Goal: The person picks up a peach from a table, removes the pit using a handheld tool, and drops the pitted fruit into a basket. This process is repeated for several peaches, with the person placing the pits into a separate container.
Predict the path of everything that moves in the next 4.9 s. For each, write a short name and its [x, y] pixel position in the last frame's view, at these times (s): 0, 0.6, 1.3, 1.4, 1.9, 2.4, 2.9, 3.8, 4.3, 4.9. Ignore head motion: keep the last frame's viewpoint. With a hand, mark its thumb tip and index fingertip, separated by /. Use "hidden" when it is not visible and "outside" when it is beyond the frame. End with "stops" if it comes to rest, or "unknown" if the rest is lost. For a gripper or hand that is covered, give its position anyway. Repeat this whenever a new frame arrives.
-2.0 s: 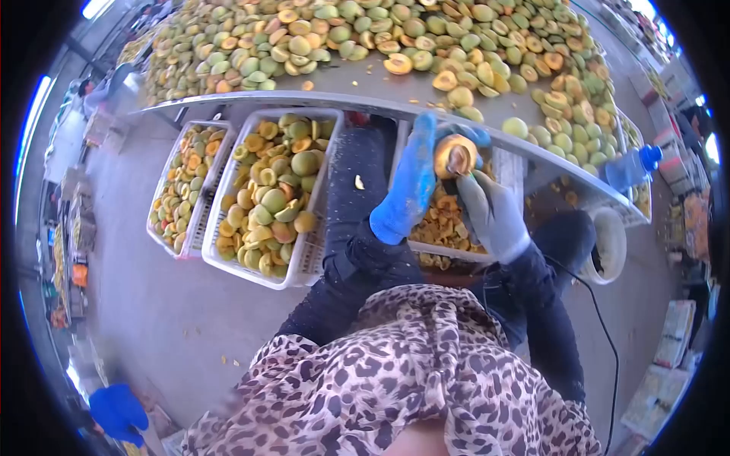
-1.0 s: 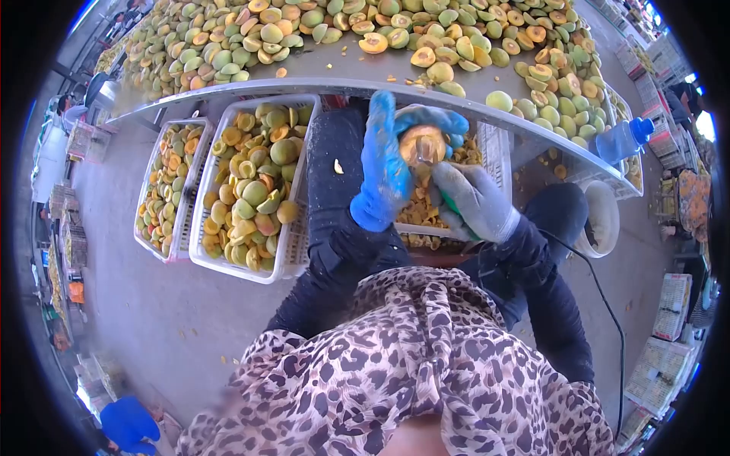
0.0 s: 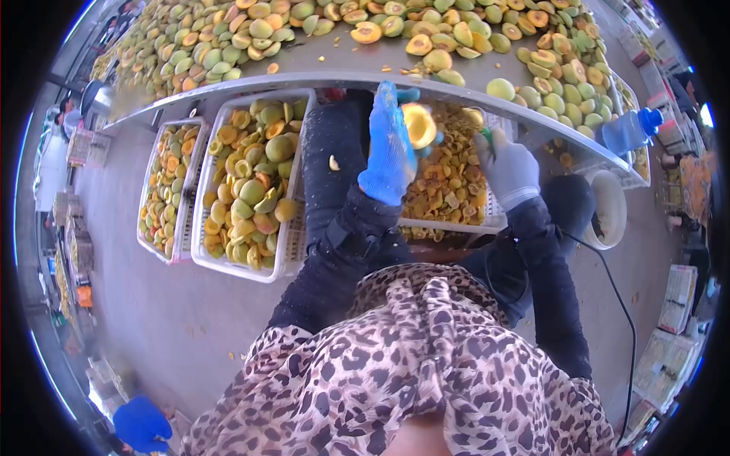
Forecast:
green-handled pitting tool: [486, 135] [487, 134] [458, 53] [457, 30] [501, 118] [482, 89] [485, 124] [480, 169] [480, 134] [517, 114]
peach half: [438, 62] [438, 62] hidden hidden hidden [457, 55] [474, 93] [465, 119] [452, 129] hidden
peach pit: hidden hidden hidden hidden hidden hidden [477, 101] [466, 133] [464, 120] hidden
left hand: [384, 87]/[416, 100] [357, 123]/[355, 122] [235, 156]/[215, 148] [283, 112]/[294, 104] [407, 49]/[407, 51] [450, 49]/[464, 44] [453, 52]/[478, 67] [444, 73]/[478, 96] [435, 100]/[448, 103] [259, 146]/[251, 143]
right hand: [477, 138]/[491, 145] [483, 132]/[496, 135] [451, 64]/[460, 58] [435, 45]/[439, 42] [493, 122]/[497, 118] [487, 103]/[483, 97] [473, 130]/[484, 131] [484, 144]/[481, 193] [474, 139]/[489, 142] [501, 115]/[514, 110]

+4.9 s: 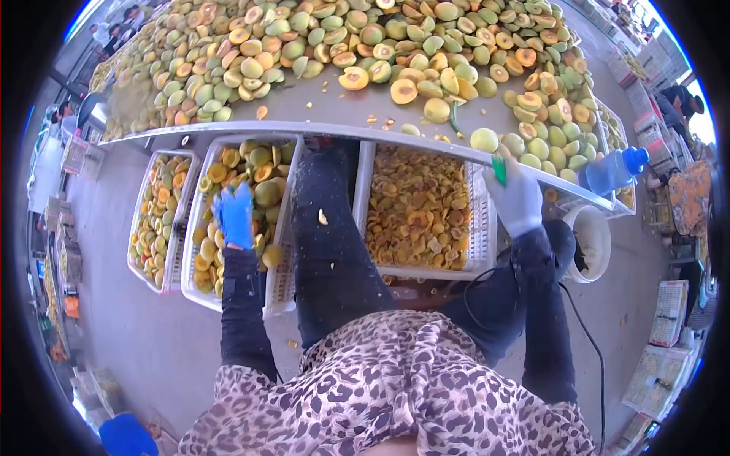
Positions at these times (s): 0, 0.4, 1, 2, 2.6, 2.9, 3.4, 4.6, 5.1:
green-handled pitting tool: [498, 169] [427, 99] [435, 209] [427, 250] [432, 260] [434, 261] [454, 225] [515, 147] [471, 106]
peach half: [436, 111] [428, 92] [421, 175] [409, 212] [415, 220] [425, 218] [383, 173] hidden hidden
peach half: [484, 140] [484, 140] [484, 140] [484, 140] [484, 140] [484, 140] [484, 140] [484, 140] [452, 106]
green leaf: [454, 117] [441, 140] [415, 183] [408, 211] [407, 220] [409, 214] [412, 207] [395, 244] [395, 244]
left hand: [247, 192]/[239, 187] [283, 144]/[286, 132] [403, 169]/[424, 163] [378, 173]/[431, 187] [390, 178]/[437, 204] [401, 175]/[435, 201] [354, 157]/[387, 146] [230, 226]/[212, 220] [243, 206]/[241, 191]
right hand: [481, 171]/[496, 164] [421, 110]/[438, 101] [432, 214]/[443, 216] [425, 235]/[418, 258] [434, 238]/[433, 280] [435, 232]/[432, 276] [454, 210]/[446, 228] [499, 150]/[514, 140] [453, 117]/[454, 104]

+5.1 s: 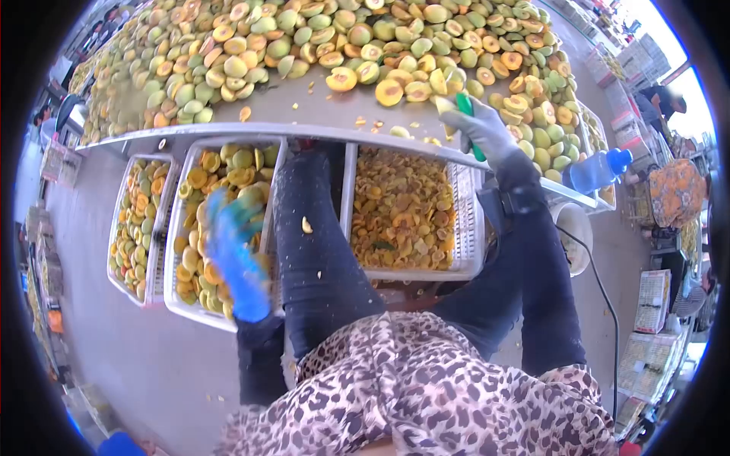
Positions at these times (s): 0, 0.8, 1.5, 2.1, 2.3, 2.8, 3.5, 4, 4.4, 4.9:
green-handled pitting tool: [465, 109] [446, 222] [425, 246] [434, 230] [438, 235] [423, 243] [422, 281] [450, 236] [432, 198] [421, 209]
peach half: [447, 109] [421, 209] [413, 229] [418, 214] [413, 213] [409, 223] [415, 223] [373, 174] [383, 199] [395, 235]
peach pit: hidden [432, 211] [419, 235] [424, 217] [422, 219] [410, 231] [412, 239] [431, 210] hidden hidden
left hand: [233, 214]/[230, 197] [426, 219]/[425, 199] [411, 212]/[432, 194] [394, 185]/[430, 172] [383, 182]/[424, 174] [378, 188]/[424, 195] [410, 215]/[407, 173] [354, 154]/[391, 146] [370, 206]/[384, 172] [415, 263]/[407, 210]
right hand: [448, 120]/[447, 108] [438, 234]/[442, 235] [428, 245]/[426, 254] [423, 243]/[420, 247] [431, 242]/[434, 241] [412, 252]/[430, 251] [421, 256]/[418, 291] [443, 221]/[432, 255] [429, 210]/[436, 200] [422, 218]/[431, 205]

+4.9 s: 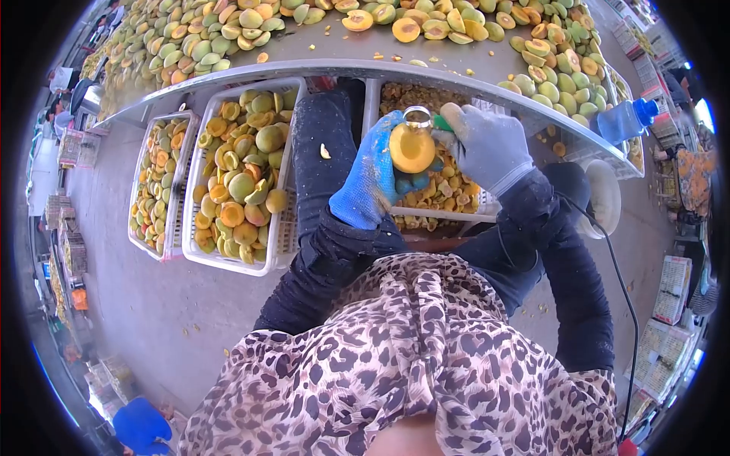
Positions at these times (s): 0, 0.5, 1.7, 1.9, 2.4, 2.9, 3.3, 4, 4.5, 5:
green-handled pitting tool: [439, 122] [446, 134] [424, 62] [440, 100] [456, 123] [451, 136] [445, 147] [452, 167] [461, 105] [440, 134]
peach half: [412, 147] [408, 166] hidden hidden hidden hidden hidden hidden hidden hidden
peach half: hidden hidden [391, 52] [404, 79] [436, 100] [432, 110] [427, 111] [430, 112] [418, 105] [396, 124]
peach pit: hidden hidden [394, 55] [405, 81] [441, 102] [432, 116] [433, 115] [429, 125] hidden hidden
left hand: [434, 174]/[424, 123] [415, 155]/[421, 149] [360, 38]/[386, 34] [375, 56]/[404, 46] [424, 80]/[441, 64] [437, 101]/[418, 71] [414, 83]/[438, 79] [380, 65]/[434, 72] [411, 101]/[410, 81] [400, 128]/[383, 117]
right hand: [440, 131]/[450, 119] [458, 132]/[466, 124] [407, 67]/[422, 54] [429, 105]/[446, 106] [448, 126]/[451, 128] [442, 142]/[452, 144] [436, 148]/[436, 168] [452, 139]/[452, 190] [453, 107]/[444, 122] [436, 137]/[449, 138]

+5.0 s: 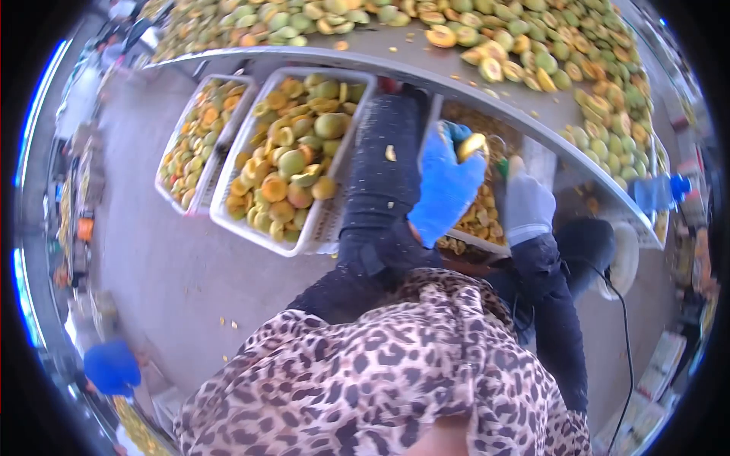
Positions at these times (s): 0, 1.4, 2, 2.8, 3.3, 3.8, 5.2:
green-handled pitting tool: [502, 166] [507, 146] [505, 182] [530, 201] [510, 164] [499, 178] [497, 168]
peach half: [490, 70] [472, 126] [483, 151] [474, 135] [482, 156] [368, 139] hidden
peach half: [512, 71] [512, 71] [512, 71] [512, 71] [512, 71] [512, 71] [463, 139]
peach pit: hidden [493, 121] [498, 163] [524, 160] hidden hidden hidden
left hand: [473, 152]/[460, 137] [471, 93]/[491, 92] [481, 105]/[510, 118] [481, 106]/[502, 115] [477, 134]/[492, 136] [379, 127]/[370, 112] [468, 92]/[501, 106]
right hand: [498, 168]/[508, 172] [499, 148]/[515, 153] [499, 187]/[495, 198] [528, 181]/[517, 218] [504, 167]/[520, 173] [500, 175]/[510, 177] [489, 175]/[496, 180]

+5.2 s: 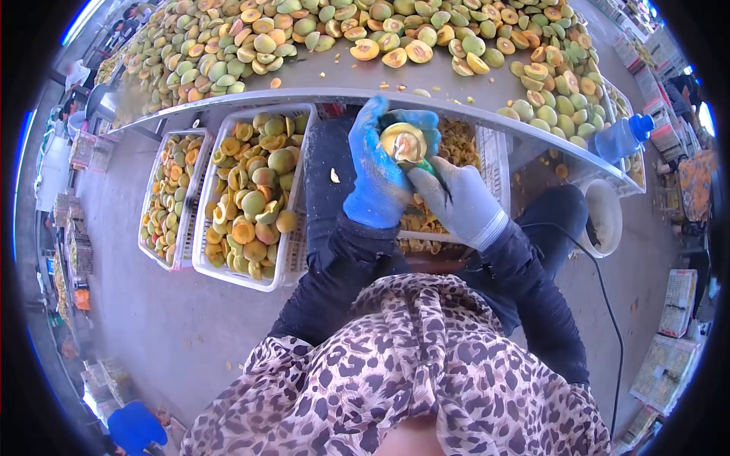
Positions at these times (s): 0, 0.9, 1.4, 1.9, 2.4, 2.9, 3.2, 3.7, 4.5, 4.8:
green-handled pitting tool: [423, 166] [431, 201] [464, 184] [444, 157] [494, 88] [455, 48] [424, 95] [424, 169] [430, 182] [447, 217]
peach half: [403, 144] [411, 158] [399, 131] [434, 163] hidden hidden hidden hidden hidden hidden
peach half: hidden hidden hidden hidden hidden hidden [391, 98] [404, 142] [409, 151] [438, 159]
peach pit: [405, 146] [409, 172] [451, 143] hidden hidden hidden hidden hidden hidden hidden
left hand: [373, 103]/[412, 105] [404, 131]/[429, 120] [384, 109]/[413, 108] [402, 149]/[410, 140] [241, 173]/[241, 178] [293, 106]/[303, 96] [369, 87]/[392, 78] [363, 105]/[404, 103] [381, 109]/[422, 124] [418, 117]/[446, 112]
right hand: [414, 176]/[427, 178] [423, 189]/[438, 222] [463, 163]/[460, 197] [438, 160]/[453, 160] [483, 94]/[499, 93] [446, 66]/[456, 48] [407, 113]/[419, 87] [415, 176]/[434, 178] [423, 175]/[429, 216] [439, 194]/[444, 237]

